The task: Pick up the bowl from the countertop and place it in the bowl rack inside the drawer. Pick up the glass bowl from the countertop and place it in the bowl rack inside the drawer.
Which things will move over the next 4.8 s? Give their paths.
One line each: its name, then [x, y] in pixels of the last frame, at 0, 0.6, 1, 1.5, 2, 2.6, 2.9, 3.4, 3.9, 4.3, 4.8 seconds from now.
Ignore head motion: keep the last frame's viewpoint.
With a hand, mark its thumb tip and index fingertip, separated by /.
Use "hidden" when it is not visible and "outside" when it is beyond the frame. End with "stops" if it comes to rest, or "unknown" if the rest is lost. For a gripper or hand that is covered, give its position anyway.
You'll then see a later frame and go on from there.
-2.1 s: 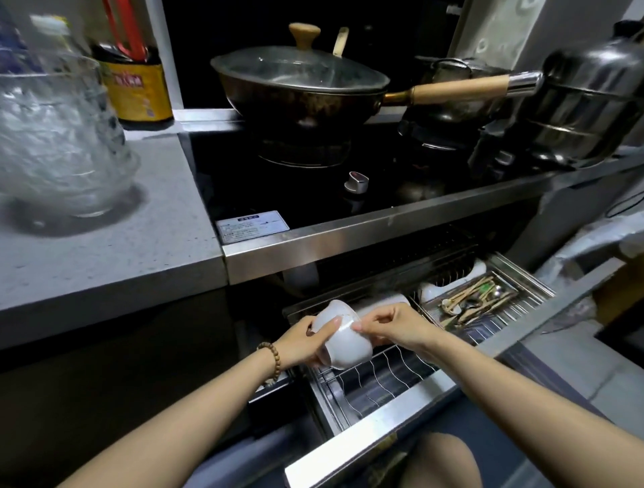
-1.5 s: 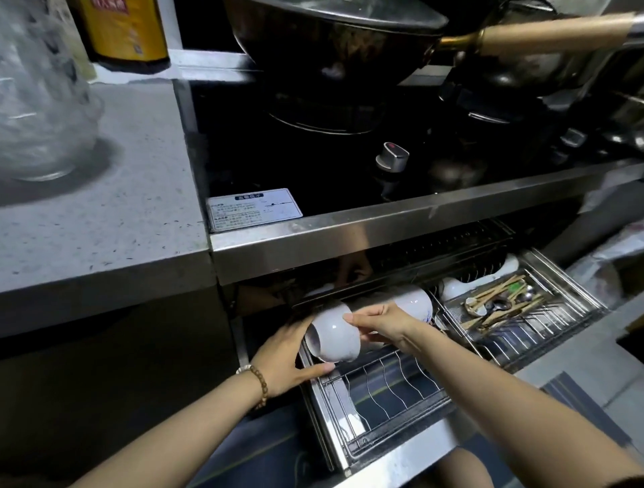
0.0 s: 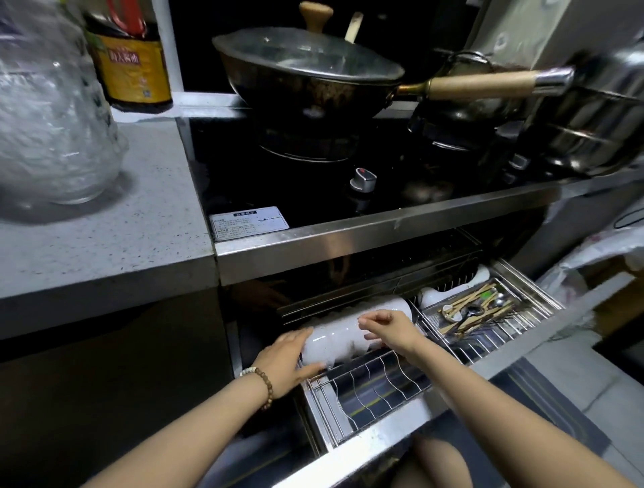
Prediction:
patterned clear glass bowl: [35, 80] [35, 80] [35, 80] [49, 73] [49, 76] outside [154, 25] [370, 301] [358, 358] [342, 385] [336, 398]
left hand: [325, 361]/[313, 322] [324, 216]/[324, 156] outside outside outside unknown
right hand: [359, 323]/[357, 322] [377, 221]/[382, 186] [161, 66]/[191, 14] outside outside/[6, 69] outside outside/[136, 52] [388, 302]/[373, 302] [358, 334]/[353, 336] [337, 359]/[339, 365] [330, 374]/[330, 382]

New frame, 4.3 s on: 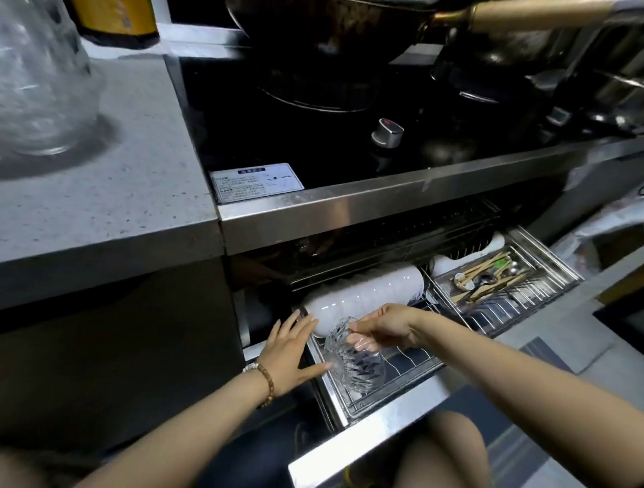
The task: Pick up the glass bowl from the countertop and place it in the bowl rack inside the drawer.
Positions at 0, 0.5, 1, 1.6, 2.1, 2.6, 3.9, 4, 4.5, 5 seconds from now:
patterned clear glass bowl: [354, 356] [347, 369] [346, 371] [352, 368] stops
patterned clear glass bowl: [25, 50] [25, 50] [25, 50] [25, 50] [25, 50] [25, 50] outside outside [404, 169] [420, 298]
left hand: [335, 363]/[318, 313] [330, 371]/[320, 320] [330, 372]/[320, 324] [354, 330]/[349, 302] [266, 87]/[273, 35] outside unknown
right hand: [349, 331]/[350, 337] [340, 344]/[340, 352] [341, 345]/[350, 354] [399, 306]/[399, 296] [349, 135]/[350, 93] [29, 16]/outside unknown

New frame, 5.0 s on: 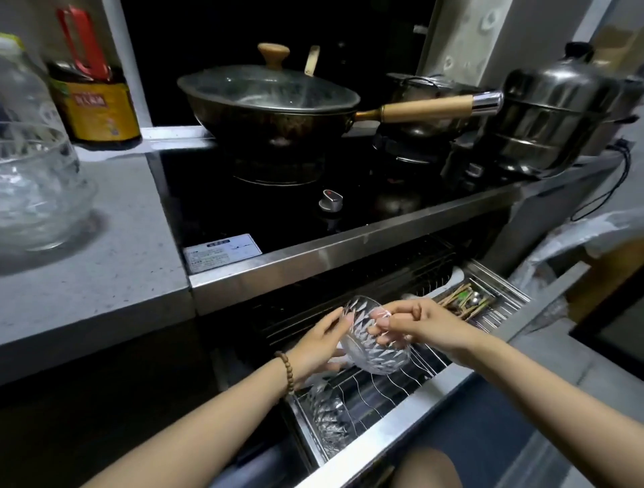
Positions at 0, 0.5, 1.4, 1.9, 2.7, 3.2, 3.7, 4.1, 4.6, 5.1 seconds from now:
patterned clear glass bowl: [374, 336] [363, 378] [350, 397] stops
patterned clear glass bowl: [20, 166] [20, 166] [20, 166] [20, 166] [20, 166] [20, 166] [37, 172] [27, 173] outside [303, 187]
left hand: [355, 314]/[348, 307] [334, 397]/[310, 342] [333, 402]/[306, 342] [328, 377]/[311, 340] [225, 191]/[226, 147] outside outside outside outside [294, 160]/[267, 132]
right hand: [377, 322]/[368, 318] [359, 353]/[357, 361] [345, 385]/[342, 388] [356, 356]/[360, 357] [286, 209]/[288, 169] [36, 173]/[55, 110] outside outside/[10, 176] outside [323, 179]/[304, 207]

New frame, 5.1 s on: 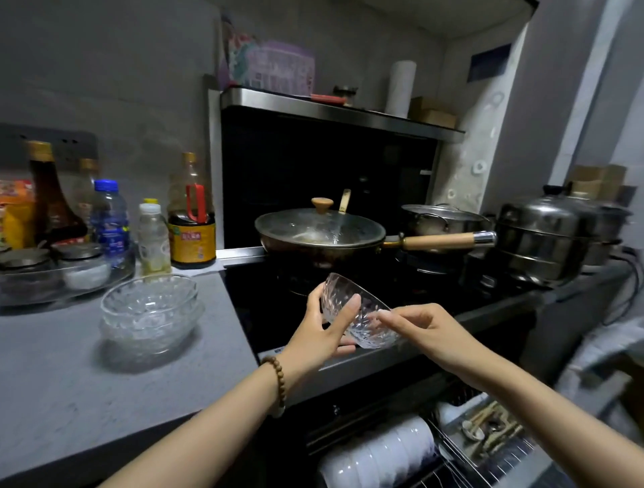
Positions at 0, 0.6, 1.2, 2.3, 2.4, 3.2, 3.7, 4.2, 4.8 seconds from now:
patterned clear glass bowl: [360, 312] [432, 413] [431, 482] outside outside outside stops
left hand: [362, 301]/[334, 273] [425, 390]/[409, 384] outside/[375, 451] outside/[371, 457] outside/[371, 457] [409, 428]/[401, 389] [298, 309]/[290, 267] [148, 308]/[137, 270] [144, 321]/[128, 279]
right hand: [380, 312]/[364, 329] [439, 403]/[430, 406] [422, 449]/[424, 461] outside outside [436, 407]/[432, 383] [336, 329]/[336, 288] [199, 317]/[210, 276] [157, 324]/[166, 309]

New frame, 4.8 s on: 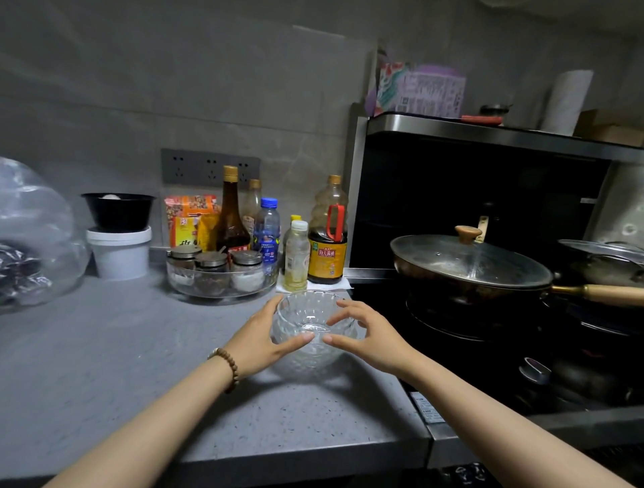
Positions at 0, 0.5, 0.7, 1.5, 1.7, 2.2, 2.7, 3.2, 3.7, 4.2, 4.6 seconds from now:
patterned clear glass bowl: [313, 320] [315, 311] [329, 293] [596, 379] outside outside outside outside outside outside outside
left hand: [318, 336]/[298, 291] [316, 323]/[287, 279] [335, 304]/[301, 257] [640, 386]/[559, 344] outside/[631, 413] outside outside outside outside outside outside/[595, 483]
right hand: [322, 339]/[326, 325] [323, 327]/[334, 331] [343, 310]/[351, 317] outside/[632, 416] outside outside outside outside outside outside outside

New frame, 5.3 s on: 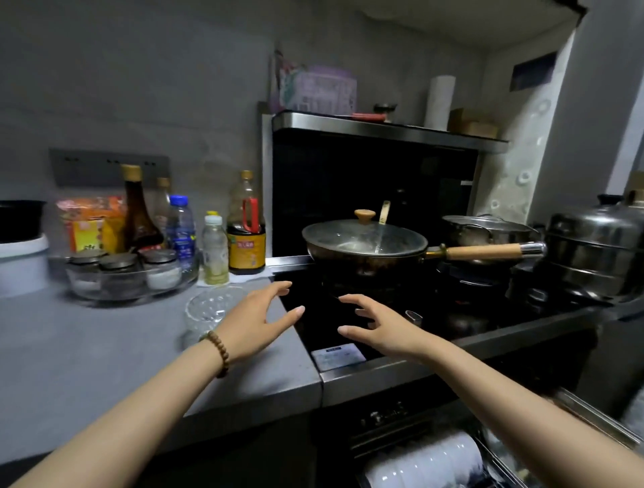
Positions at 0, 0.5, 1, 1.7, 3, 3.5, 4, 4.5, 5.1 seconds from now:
patterned clear glass bowl: [215, 310] [215, 310] [224, 312] [288, 267] [506, 461] outside outside outside [503, 480]
left hand: [302, 306]/[294, 278] [217, 319]/[194, 287] [213, 318]/[198, 293] [289, 265]/[262, 237] [485, 463]/[453, 432] outside/[438, 457] outside/[445, 462] outside/[441, 458] [485, 403]/[467, 362]
right hand: [337, 327]/[336, 295] [239, 318]/[249, 288] [225, 326]/[236, 306] [313, 258]/[311, 281] [498, 435]/[496, 443] [478, 467]/[483, 478] [474, 483]/outside [476, 479]/outside [498, 382]/[494, 367]

